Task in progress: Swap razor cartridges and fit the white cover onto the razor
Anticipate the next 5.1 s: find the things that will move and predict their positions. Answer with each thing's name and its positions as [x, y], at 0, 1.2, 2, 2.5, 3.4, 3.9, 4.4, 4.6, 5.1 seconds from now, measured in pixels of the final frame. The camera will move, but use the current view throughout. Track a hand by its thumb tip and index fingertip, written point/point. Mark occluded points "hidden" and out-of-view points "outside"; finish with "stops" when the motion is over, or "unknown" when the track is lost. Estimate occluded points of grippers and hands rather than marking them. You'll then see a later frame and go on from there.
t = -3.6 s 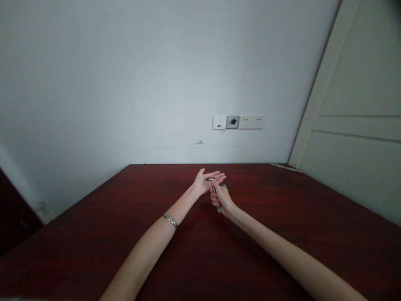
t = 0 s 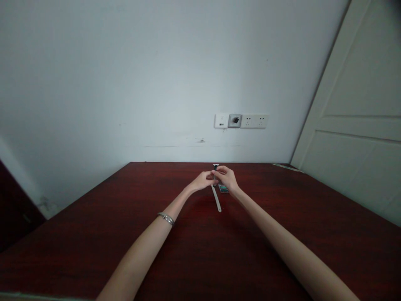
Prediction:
grey and black razor handle: [215, 176] [210, 175] stops
white toothbrush: [216, 197] [217, 197] [225, 164] [225, 164] [226, 166] [226, 167] [229, 167] [223, 165] [227, 165]
left hand: [219, 183]/[219, 178] [211, 179]/[213, 177] [205, 177]/[209, 176] stops
right hand: [213, 171]/[216, 171] [215, 195]/[215, 188] [228, 169]/[222, 164] [231, 171]/[218, 163] [230, 171]/[219, 163] [228, 171]/[218, 164] [232, 171]/[221, 163] [227, 171]/[216, 163] [231, 170]/[219, 162]

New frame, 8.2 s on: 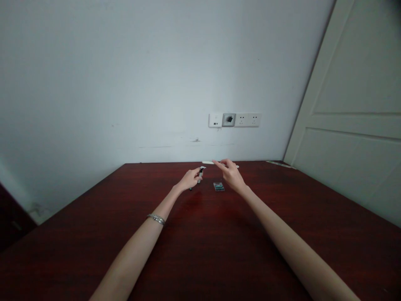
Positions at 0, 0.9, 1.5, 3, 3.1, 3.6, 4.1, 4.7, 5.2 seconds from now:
white toothbrush: [220, 165] [215, 167] [217, 167] [214, 166] [213, 166] [212, 169] [211, 172] [217, 166] [215, 167]
right hand: [225, 169]/[213, 162] [220, 172]/[210, 165] [222, 172]/[212, 164] [215, 167]/[212, 161] [215, 169]/[212, 160] [213, 172]/[209, 163] [210, 173]/[207, 164] [218, 169]/[214, 162] [217, 171]/[213, 164]

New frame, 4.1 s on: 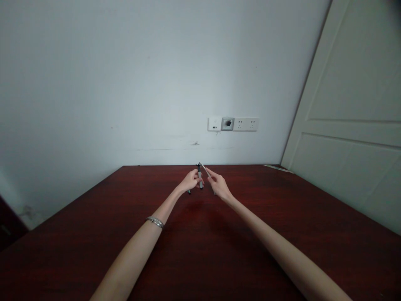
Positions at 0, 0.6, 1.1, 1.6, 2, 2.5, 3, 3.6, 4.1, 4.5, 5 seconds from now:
white toothbrush: [210, 176] [216, 169] [214, 171] [218, 166] [210, 180] [208, 181] [207, 177] [205, 180] [205, 181] [205, 180] [207, 169]
right hand: [209, 177]/[205, 167] [217, 173]/[213, 166] [216, 174]/[211, 168] [219, 167]/[215, 170] [208, 173]/[208, 175] [207, 177]/[204, 178] [204, 175]/[202, 177] [204, 178]/[202, 180] [203, 178]/[201, 180] [204, 178]/[201, 180] [207, 170]/[204, 172]

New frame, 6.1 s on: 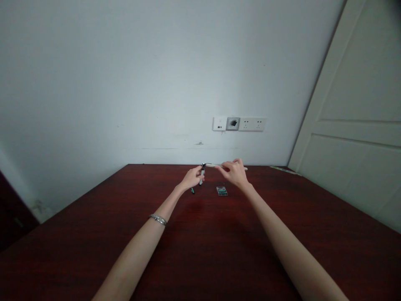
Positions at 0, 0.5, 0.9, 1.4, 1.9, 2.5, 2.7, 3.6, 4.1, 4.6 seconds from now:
white toothbrush: [224, 167] [235, 165] [228, 166] [226, 167] [224, 166] [223, 168] [225, 167] [221, 170] [221, 171] [223, 166]
right hand: [217, 166]/[221, 171] [226, 164]/[230, 169] [218, 166]/[223, 170] [219, 165]/[222, 171] [216, 166]/[219, 170] [217, 167]/[220, 172] [218, 166]/[221, 170] [216, 168]/[219, 176] [215, 169]/[220, 177] [217, 163]/[219, 172]

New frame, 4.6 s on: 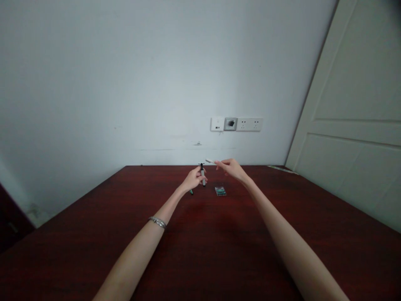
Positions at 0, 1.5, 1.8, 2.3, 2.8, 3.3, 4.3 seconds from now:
white toothbrush: [221, 166] [216, 168] [217, 165] [217, 169] [216, 170] [221, 173] [216, 174]
right hand: [215, 163]/[217, 172] [214, 167]/[209, 161] [215, 162]/[210, 157] [213, 165]/[210, 162] [215, 166]/[211, 162] [215, 165]/[212, 169] [209, 166]/[209, 169]

